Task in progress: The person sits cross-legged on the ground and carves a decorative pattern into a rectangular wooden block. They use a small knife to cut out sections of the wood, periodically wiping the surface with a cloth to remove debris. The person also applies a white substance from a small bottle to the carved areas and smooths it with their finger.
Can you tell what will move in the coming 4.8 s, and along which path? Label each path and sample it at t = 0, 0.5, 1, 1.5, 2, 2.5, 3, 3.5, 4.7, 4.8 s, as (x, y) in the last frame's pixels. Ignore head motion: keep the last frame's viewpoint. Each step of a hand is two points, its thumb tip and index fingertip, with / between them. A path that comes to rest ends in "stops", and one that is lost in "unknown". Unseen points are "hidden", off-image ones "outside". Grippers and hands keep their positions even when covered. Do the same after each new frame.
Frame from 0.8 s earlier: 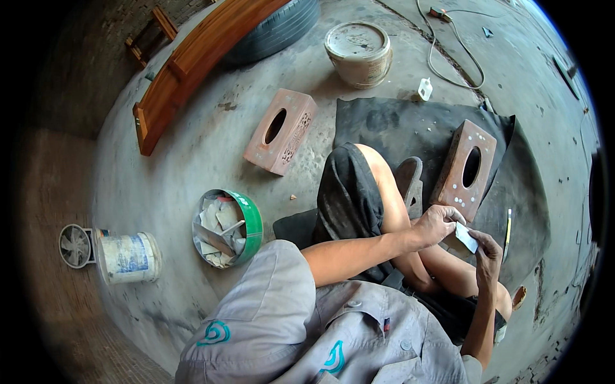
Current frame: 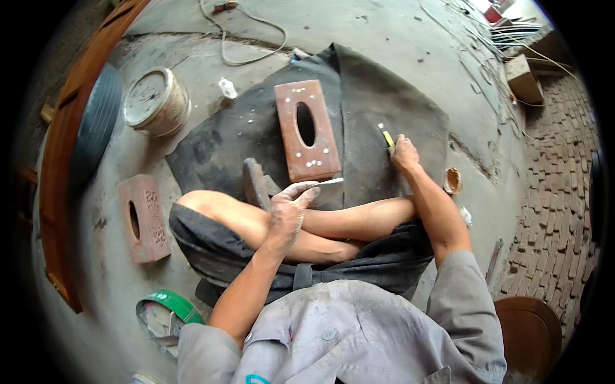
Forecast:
yellow-handled carving knife: (388, 139) (380, 155) (362, 183) (367, 189) (368, 195) (371, 192) (359, 166) (347, 153) (328, 145) (330, 152)
small pale blue sandpaper piece: (327, 182) (320, 184) (323, 189) (330, 191) (330, 201) (335, 199) hidden hidden hidden hidden
left hand: (315, 190)/(316, 184) (307, 181)/(308, 178) (307, 182)/(313, 176) (311, 186)/(318, 180) (314, 188)/(321, 186) (315, 189)/(322, 185) (292, 152)/(295, 151) (287, 125)/(281, 125) stops
right hand: (388, 148)/(398, 141) (364, 161)/(353, 164) (353, 178)/(343, 175) (353, 181)/(337, 176) (347, 190)/(337, 185) (352, 187)/(341, 184) (334, 165)/(332, 163) (324, 153)/(322, 149) (310, 139)/(309, 136) (310, 141)/(309, 137)

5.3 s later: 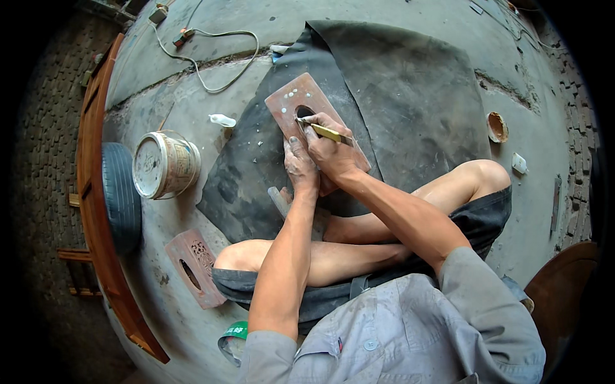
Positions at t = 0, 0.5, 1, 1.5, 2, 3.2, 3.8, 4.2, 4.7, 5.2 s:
carved wooden tissue box with white dots: (312, 127) (315, 125) (321, 126) (327, 130) (341, 186) (354, 231) (354, 227) (359, 226) (361, 217) (367, 222)
yellow-handled carving knife: (326, 132) (326, 127) (434, 128) (407, 124) stops
left hand: (292, 137)/(293, 129) (295, 133)/(292, 128) (355, 142)/(314, 127) (298, 135)/(317, 125) (275, 189)/(307, 166) (320, 203)/(350, 201) (325, 204)/(350, 203) (334, 205)/(352, 203) (344, 198)/(355, 200) (351, 196)/(357, 196)
right hand: (307, 125)/(308, 121) (309, 124)/(308, 120) (406, 129)/(408, 129) (391, 122)/(392, 111) (351, 300)/(343, 254) (399, 280)/(374, 266) (415, 214)/(397, 190) (412, 241)/(387, 220) (405, 239)/(370, 249) (384, 269)/(378, 266)

